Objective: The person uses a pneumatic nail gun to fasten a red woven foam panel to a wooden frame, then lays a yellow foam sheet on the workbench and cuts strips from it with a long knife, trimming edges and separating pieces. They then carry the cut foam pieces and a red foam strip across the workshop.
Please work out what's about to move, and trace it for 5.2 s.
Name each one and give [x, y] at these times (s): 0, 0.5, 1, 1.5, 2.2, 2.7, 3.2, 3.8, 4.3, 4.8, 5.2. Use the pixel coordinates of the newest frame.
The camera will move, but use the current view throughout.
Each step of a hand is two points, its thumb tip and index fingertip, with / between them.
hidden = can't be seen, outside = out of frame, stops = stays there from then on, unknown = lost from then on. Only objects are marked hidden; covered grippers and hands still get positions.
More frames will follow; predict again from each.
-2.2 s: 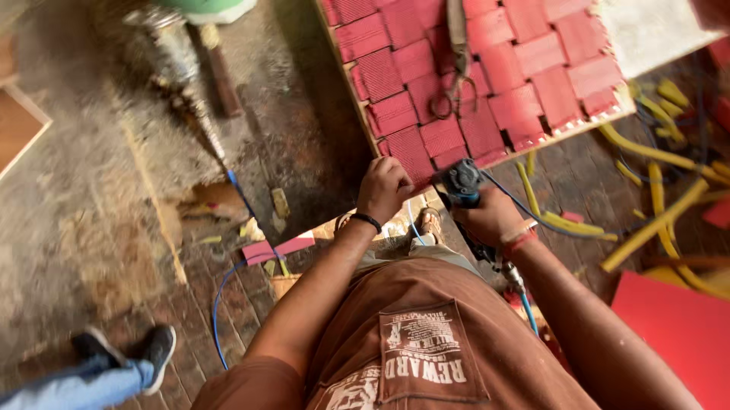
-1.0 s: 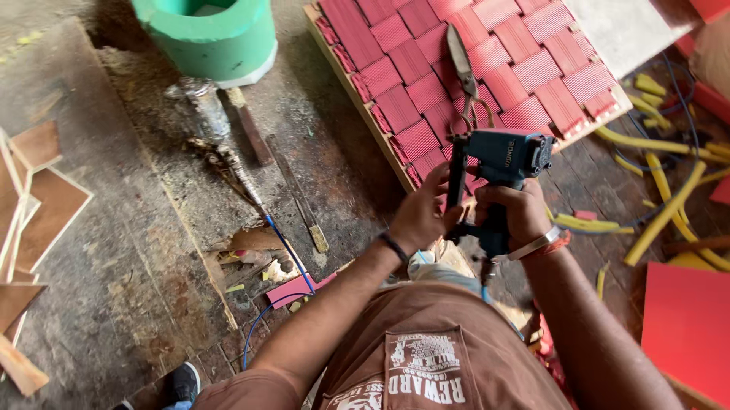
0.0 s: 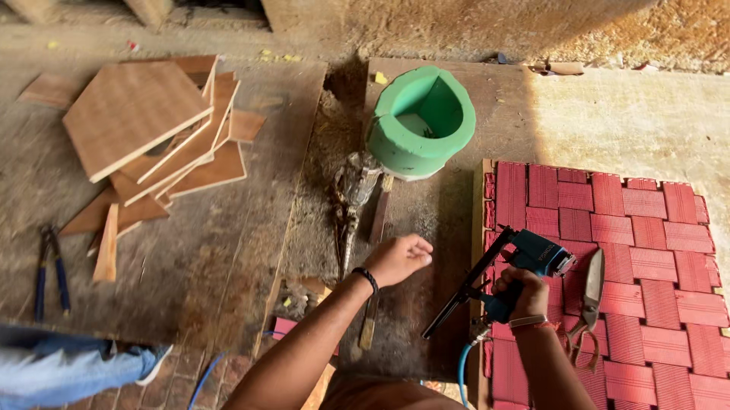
blue pneumatic staple gun: [525, 264] [510, 273] [511, 264] [503, 250] [588, 406] outside outside outside outside outside outside
strip of staples: hidden hidden [446, 114] [429, 272] [550, 381] hidden hidden hidden hidden hidden hidden
left hand: [429, 260]/[427, 252] [435, 129]/[436, 131] [435, 122]/[434, 125] [432, 285]/[428, 272] [543, 396]/[533, 376] outside/[583, 396] outside/[556, 387] [548, 393]/outside [543, 393]/[516, 403] [456, 359]/[458, 365] [459, 362]/[461, 366]
right hand: [517, 269]/[514, 273] [502, 275]/[499, 277] [503, 269]/[499, 271] [496, 252]/[497, 253] outside/[557, 381] outside/[589, 389] outside/[580, 383] outside/[559, 394] outside outside outside

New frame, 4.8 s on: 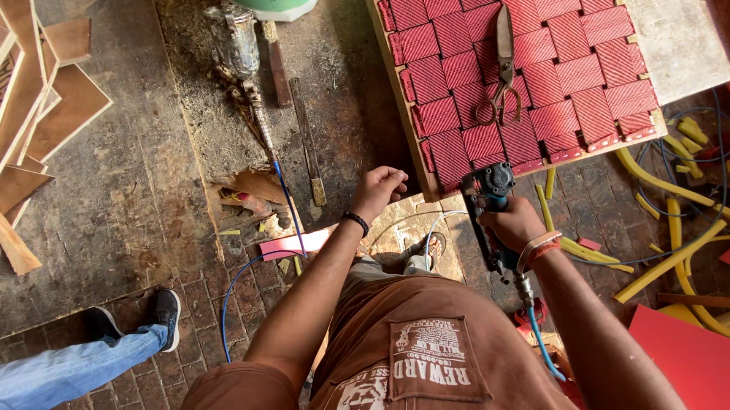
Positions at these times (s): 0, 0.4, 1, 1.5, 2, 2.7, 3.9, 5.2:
blue pneumatic staple gun: [490, 199] [484, 197] [512, 221] [610, 215] [691, 207] outside hidden hidden
large metal scissors: [504, 68] [504, 68] [504, 68] [504, 68] [490, 73] outside outside outside
left hand: [400, 172]/[405, 178] [402, 173]/[406, 177] [398, 184]/[402, 187] [481, 144]/[471, 127] [469, 114]/[453, 110] [622, 51]/[600, 52] [518, 124]/[505, 120] [346, 156]/[340, 152]
right hand: [480, 219]/[484, 219] [473, 219]/[480, 226] [492, 239]/[500, 235] [592, 237]/[603, 212] [669, 220]/[659, 218] outside [614, 31]/[603, 9] [405, 105]/[393, 51]

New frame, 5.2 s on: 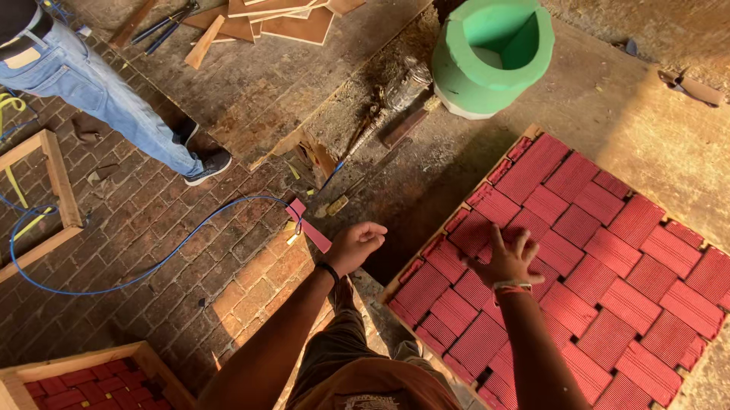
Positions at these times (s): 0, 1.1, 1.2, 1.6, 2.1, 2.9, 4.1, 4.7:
metal glue spray gun: [394, 99] [372, 103] [394, 113] [594, 273] outside [729, 391] outside outside
dark blue spray gun air hose: [228, 205] [245, 184] [258, 184] [261, 221] [423, 380] [396, 294] [464, 392] [421, 376]
left hand: [380, 239]/[382, 232] [363, 178]/[362, 169] [375, 188]/[374, 181] [470, 298]/[489, 266] [429, 381]/[420, 354] [401, 301]/[387, 294] [468, 408]/[456, 382] [425, 396]/[418, 371]
right hand: [457, 261]/[494, 224] [424, 265]/[486, 254] [423, 230]/[452, 225] [495, 275]/[555, 279] [642, 329]/[679, 319] [608, 378]/[644, 364] outside outside

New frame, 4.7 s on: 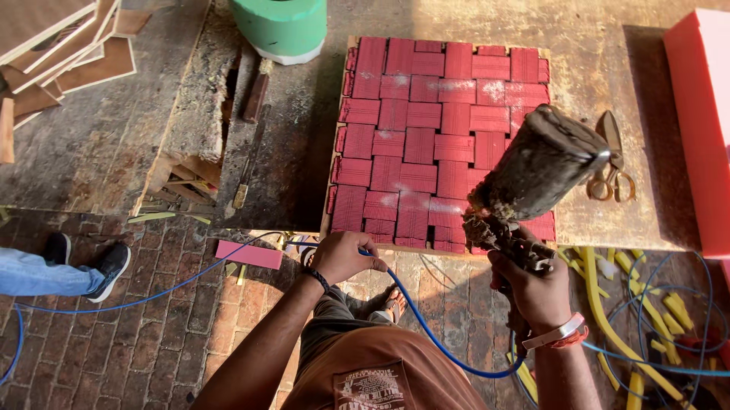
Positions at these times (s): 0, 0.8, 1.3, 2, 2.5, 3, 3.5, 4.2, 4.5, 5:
metal glue spray gun: [528, 188] [547, 131] [541, 170] [588, 188] [577, 210] [617, 211] [702, 196] [552, 206] [538, 137] [487, 186]
dark blue spray gun air hose: [376, 260] [348, 233] [377, 243] [386, 244] [395, 254] [401, 253] [418, 247] [388, 258] [353, 237] [364, 255]
left hand: [385, 269]/[372, 258] [358, 236]/[345, 233] [389, 255]/[373, 244] [397, 255]/[382, 246] [404, 267]/[388, 253] [411, 265]/[397, 249] [425, 256]/[407, 243] [398, 268]/[384, 252] [361, 241]/[345, 234] [373, 265]/[360, 249]
right hand: [494, 254]/[496, 230] [493, 199]/[501, 188] [505, 233]/[518, 215] [530, 245]/[539, 238] [534, 270]/[553, 243] [556, 273]/[568, 252] [606, 258]/[626, 242] [509, 272]/[509, 262] [491, 210]/[504, 187] [475, 255]/[485, 224]

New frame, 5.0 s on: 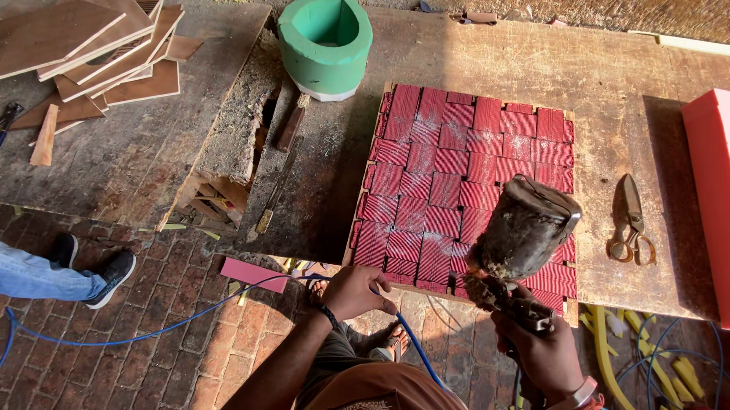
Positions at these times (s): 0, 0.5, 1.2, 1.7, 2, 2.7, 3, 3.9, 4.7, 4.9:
metal glue spray gun: [516, 245] [652, 226] [651, 305] [687, 251] [729, 263] [655, 314] [678, 275] [409, 117] [268, 116] [265, 115]
dark blue spray gun air hose: [386, 298] [396, 277] [426, 320] [411, 297] [414, 292] [433, 320] [413, 311] [250, 280] [192, 188] [204, 198]
left hand: [395, 310]/[382, 291] [403, 283]/[389, 272] [432, 333]/[421, 308] [415, 304]/[402, 290] [422, 301]/[407, 286] [436, 336]/[426, 308] [419, 325]/[409, 299] [280, 267]/[276, 256] [216, 212]/[219, 209] [226, 206]/[229, 203]
right hand: [501, 313]/[510, 282] [570, 283]/[579, 270] [580, 361]/[587, 337] [597, 308]/[606, 283] [627, 308]/[645, 286] [583, 369]/[588, 349] [596, 331]/[608, 303] [389, 178]/[398, 164] [271, 157]/[289, 144] [269, 171]/[288, 151]

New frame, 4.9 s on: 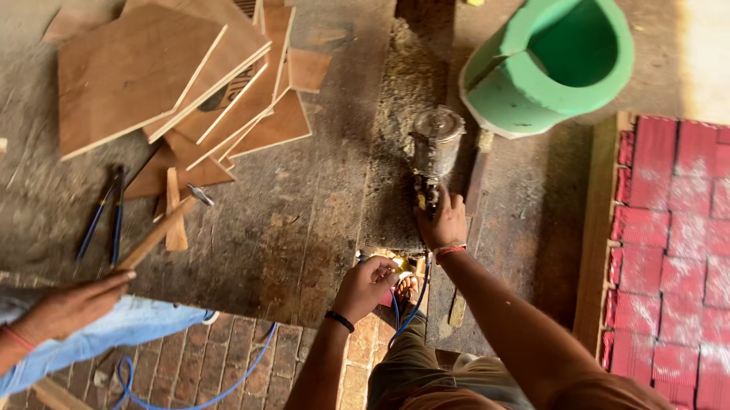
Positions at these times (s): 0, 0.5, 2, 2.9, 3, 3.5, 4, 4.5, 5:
metal glue spray gun: [435, 154] [465, 190] hidden hidden hidden hidden hidden hidden hidden
dark blue spray gun air hose: [388, 285] [382, 313] hidden hidden hidden hidden hidden hidden hidden
left hand: [396, 276]/[393, 267] [536, 302]/[537, 294] outside outside outside outside outside outside outside
right hand: [419, 210]/[441, 183] [578, 353]/[583, 341] outside outside outside outside outside outside outside

